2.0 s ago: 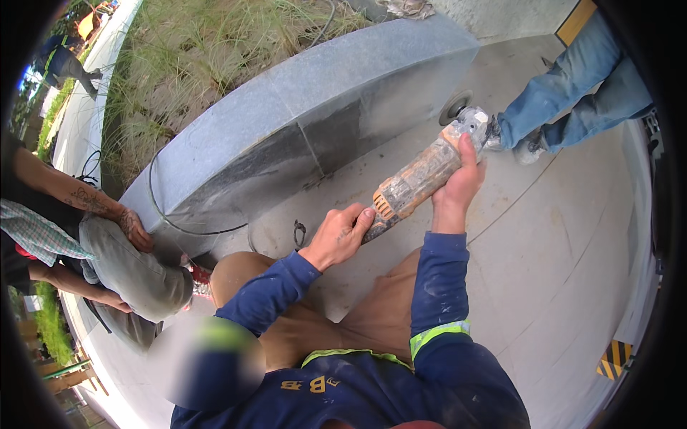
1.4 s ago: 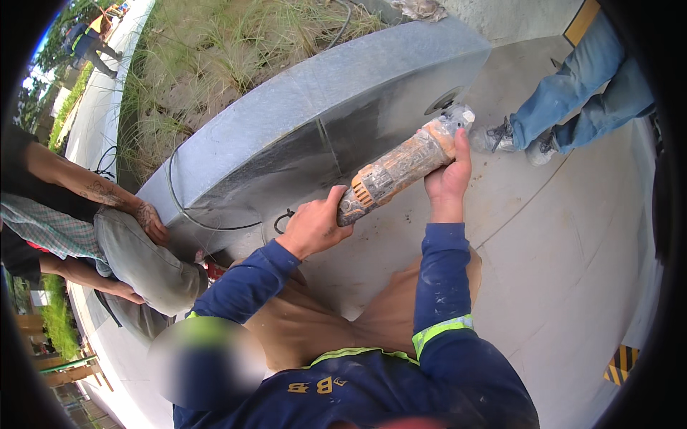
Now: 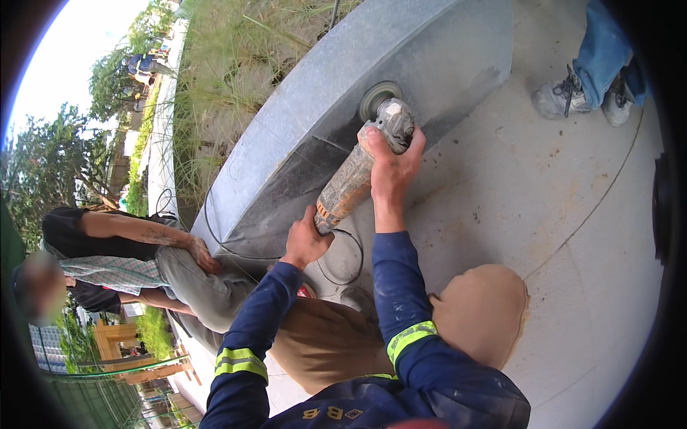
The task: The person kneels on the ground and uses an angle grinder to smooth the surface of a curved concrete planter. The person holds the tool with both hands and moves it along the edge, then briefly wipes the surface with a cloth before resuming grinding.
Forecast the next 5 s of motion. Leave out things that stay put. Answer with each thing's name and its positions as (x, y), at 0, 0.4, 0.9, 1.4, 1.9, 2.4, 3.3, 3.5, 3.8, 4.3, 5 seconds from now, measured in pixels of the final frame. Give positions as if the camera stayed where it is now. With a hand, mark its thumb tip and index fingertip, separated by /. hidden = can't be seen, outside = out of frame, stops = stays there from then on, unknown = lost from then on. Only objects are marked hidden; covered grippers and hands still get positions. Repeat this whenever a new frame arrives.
dusty orange angle grinder: (360, 172) (367, 177) (362, 170) (361, 172) (358, 173) (366, 177) (366, 175) (368, 174) (376, 184) (373, 185) (385, 190)
left hand: (330, 233)/(320, 207) (335, 233)/(327, 209) (332, 232)/(323, 207) (331, 232)/(324, 207) (331, 231)/(322, 208) (336, 234)/(327, 210) (334, 234)/(326, 211) (337, 234)/(329, 210) (339, 237)/(333, 215) (344, 239)/(336, 217) (351, 238)/(344, 216)
right hand: (374, 130)/(408, 120) (390, 131)/(418, 127) (382, 125)/(414, 120) (381, 125)/(412, 120) (379, 127)/(411, 119) (390, 131)/(417, 128) (390, 127)/(417, 125) (389, 127)/(418, 124) (401, 141)/(423, 142) (391, 147)/(419, 144) (410, 153)/(426, 154)

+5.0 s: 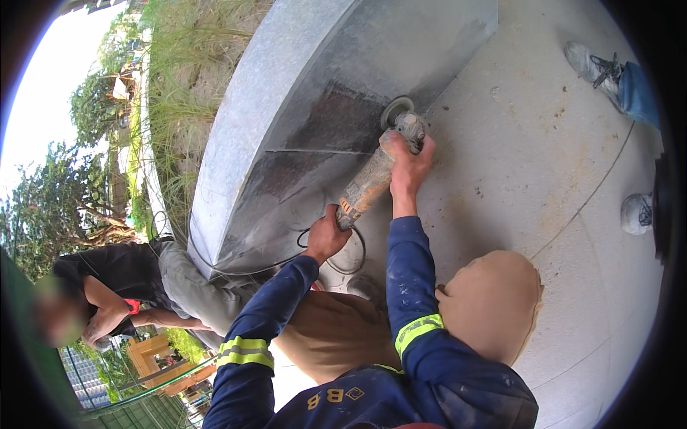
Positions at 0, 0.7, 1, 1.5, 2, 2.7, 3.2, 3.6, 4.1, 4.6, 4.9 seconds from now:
dusty orange angle grinder: (375, 175) (371, 177) (371, 174) (368, 168) (364, 170) (359, 170) (344, 165) (357, 165) (369, 171) (373, 173) (352, 171)

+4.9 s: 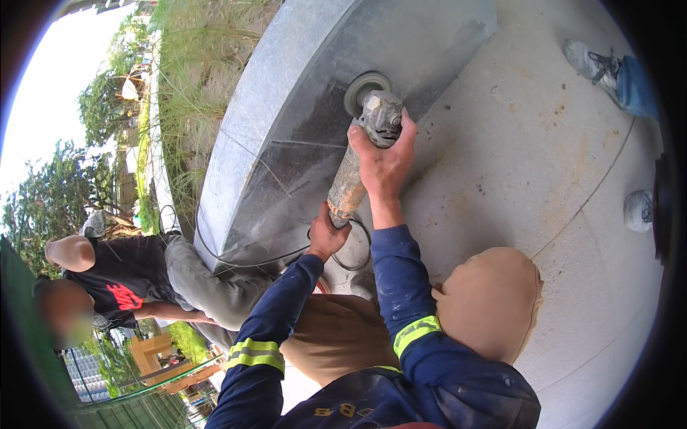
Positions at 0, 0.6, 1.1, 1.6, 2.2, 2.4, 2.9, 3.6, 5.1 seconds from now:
dusty orange angle grinder: (355, 166) (365, 169) (378, 178) (379, 173) (378, 175) (372, 174) (367, 177) (365, 175) (351, 166)
left hand: (346, 221)/(333, 204) (349, 224)/(337, 207) (356, 229)/(345, 211) (356, 224)/(345, 207) (354, 228)/(342, 211) (352, 228)/(340, 213) (343, 234)/(333, 216) (346, 232)/(335, 213) (333, 226)/(322, 210)
right hand: (357, 129)/(399, 112) (366, 131)/(403, 117) (391, 139)/(415, 135) (395, 134)/(419, 131) (388, 136)/(414, 132) (379, 136)/(409, 128) (371, 138)/(403, 130) (373, 134)/(403, 126) (353, 126)/(392, 110)

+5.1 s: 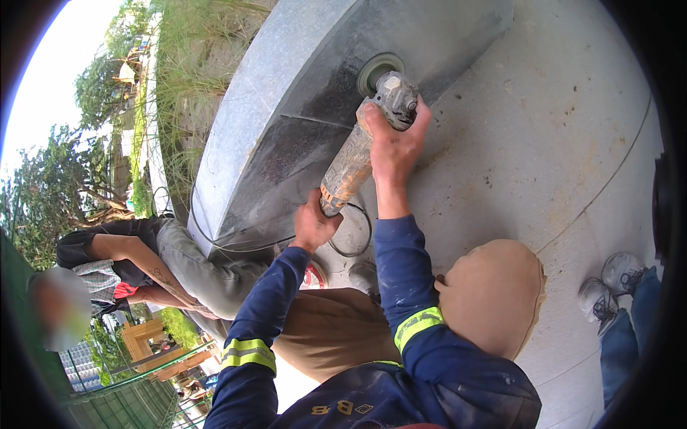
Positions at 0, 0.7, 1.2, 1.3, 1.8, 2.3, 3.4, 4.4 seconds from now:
dusty orange angle grinder: (360, 149) (352, 146) (375, 159) (375, 159) (361, 146) (370, 146) (358, 144) (378, 158)
right hand: (368, 105)/(407, 92) (356, 103)/(401, 87) (392, 119)/(420, 117) (395, 118)/(422, 118) (367, 103)/(413, 91) (382, 99)/(418, 92) (364, 101)/(410, 88) (396, 117)/(422, 115)

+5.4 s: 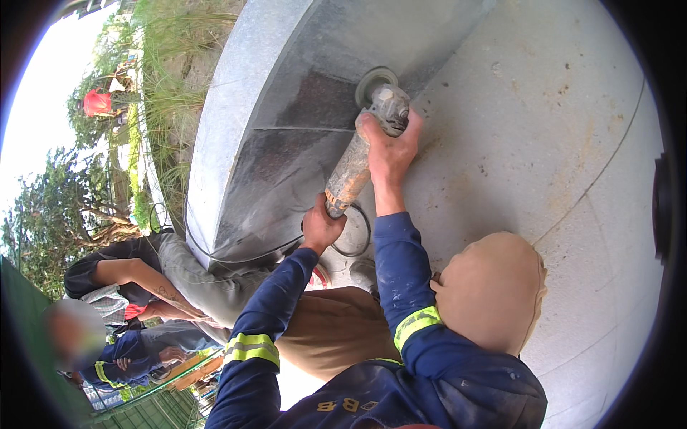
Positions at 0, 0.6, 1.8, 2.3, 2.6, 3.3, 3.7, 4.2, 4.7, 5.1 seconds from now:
dusty orange angle grinder: (360, 153) (359, 151) (358, 162) (344, 158) (341, 162) (347, 161) (350, 154) (358, 163) (368, 169) (364, 172)
left hand: (341, 214)/(329, 197) (342, 213)/(331, 198) (346, 231)/(328, 219) (337, 228)/(321, 216) (336, 231)/(320, 221) (339, 234)/(322, 222) (338, 228)/(321, 216) (340, 235)/(326, 222) stops
right hand: (366, 115)/(404, 104) (365, 114)/(405, 101) (358, 115)/(395, 96) (349, 113)/(390, 92) (348, 115)/(388, 92) (352, 109)/(393, 89) (359, 102)/(395, 85) (367, 117)/(400, 105) (380, 119)/(405, 110) (376, 126)/(402, 118)

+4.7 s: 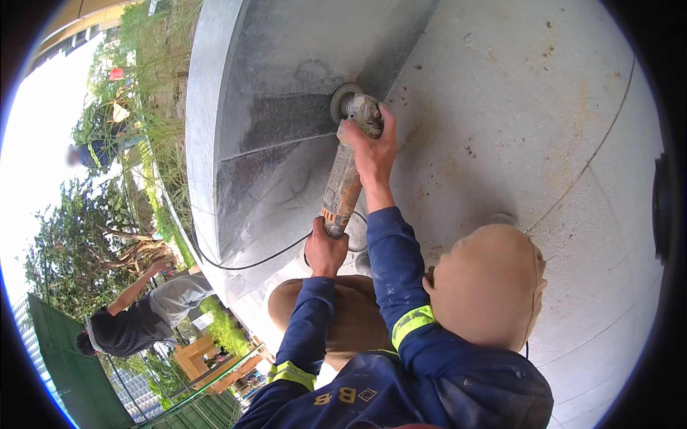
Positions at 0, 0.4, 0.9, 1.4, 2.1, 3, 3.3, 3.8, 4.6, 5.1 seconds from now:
dusty orange angle grinder: (348, 169) (346, 172) (349, 169) (342, 171) (316, 167) (324, 157) (329, 158) (288, 169) (327, 167) (306, 176)
left hand: (338, 234)/(322, 220) (338, 237)/(322, 224) (341, 233)/(326, 221) (336, 235)/(322, 223) (316, 226)/(303, 212) (322, 219)/(310, 201) (326, 221)/(313, 203) (299, 226)/(282, 208) (322, 220)/(310, 202) (314, 227)/(300, 212)
right hand: (345, 122)/(374, 106) (345, 128)/(374, 113) (346, 124)/(376, 109) (340, 127)/(371, 110) (312, 131)/(355, 104) (313, 113)/(362, 88) (322, 109)/(367, 88) (264, 132)/(317, 83) (324, 119)/(363, 88) (289, 140)/(331, 97)

